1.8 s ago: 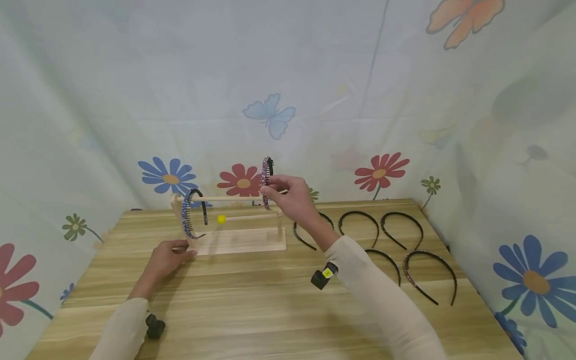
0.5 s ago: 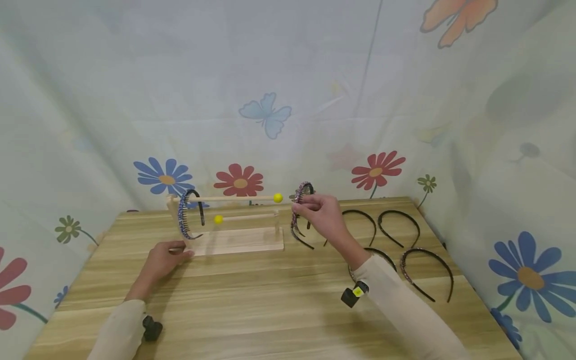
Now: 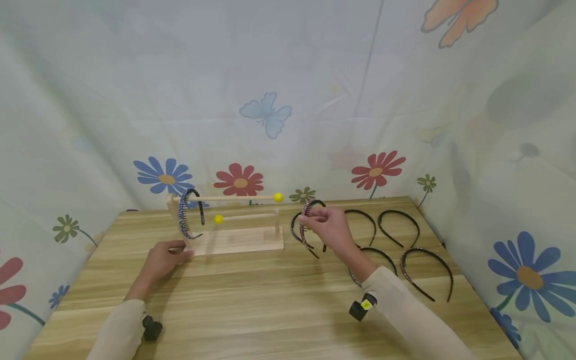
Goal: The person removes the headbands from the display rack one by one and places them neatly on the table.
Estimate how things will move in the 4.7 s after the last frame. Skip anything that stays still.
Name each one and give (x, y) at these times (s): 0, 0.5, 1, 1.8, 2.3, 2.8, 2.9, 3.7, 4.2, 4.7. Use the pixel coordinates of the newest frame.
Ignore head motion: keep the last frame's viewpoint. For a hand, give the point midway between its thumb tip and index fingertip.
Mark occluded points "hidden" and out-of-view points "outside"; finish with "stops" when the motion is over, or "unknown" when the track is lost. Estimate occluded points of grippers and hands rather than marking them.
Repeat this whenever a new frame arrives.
pink beaded black headband: (311, 223) (317, 239) (321, 252) (321, 265) (320, 266) stops
right hand: (296, 215) (300, 230) (301, 239) (297, 249) (297, 250) (294, 255) (294, 256) (297, 251) (291, 231) (256, 215)

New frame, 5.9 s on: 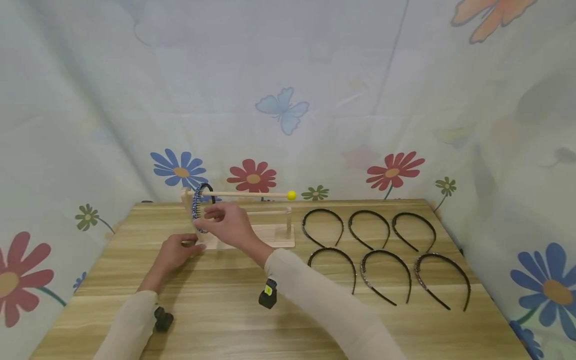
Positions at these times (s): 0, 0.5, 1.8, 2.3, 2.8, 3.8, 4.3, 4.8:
blue beaded black headband: (201, 206) (201, 206) (210, 197) (220, 194) (233, 190) (260, 177) (278, 174) (292, 177)
right hand: (197, 216) (191, 218) (205, 207) (215, 203) (227, 198) (253, 182) (271, 178) (283, 179)

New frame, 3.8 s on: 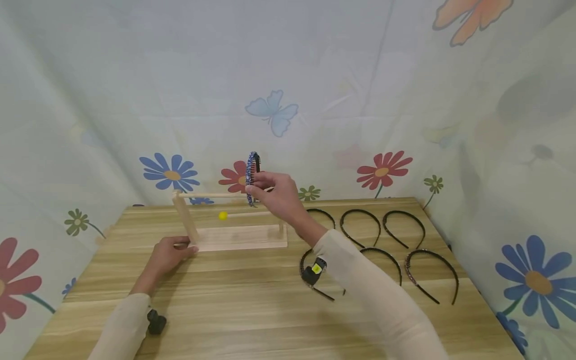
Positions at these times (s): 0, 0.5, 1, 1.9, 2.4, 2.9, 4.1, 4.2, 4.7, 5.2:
blue beaded black headband: (252, 178) (270, 175) (284, 177) (288, 195) (284, 213) (277, 233) (273, 262) (273, 262) (272, 266) (271, 267)
right hand: (245, 183) (262, 179) (274, 180) (276, 192) (271, 210) (262, 227) (254, 251) (253, 251) (252, 253) (249, 255)

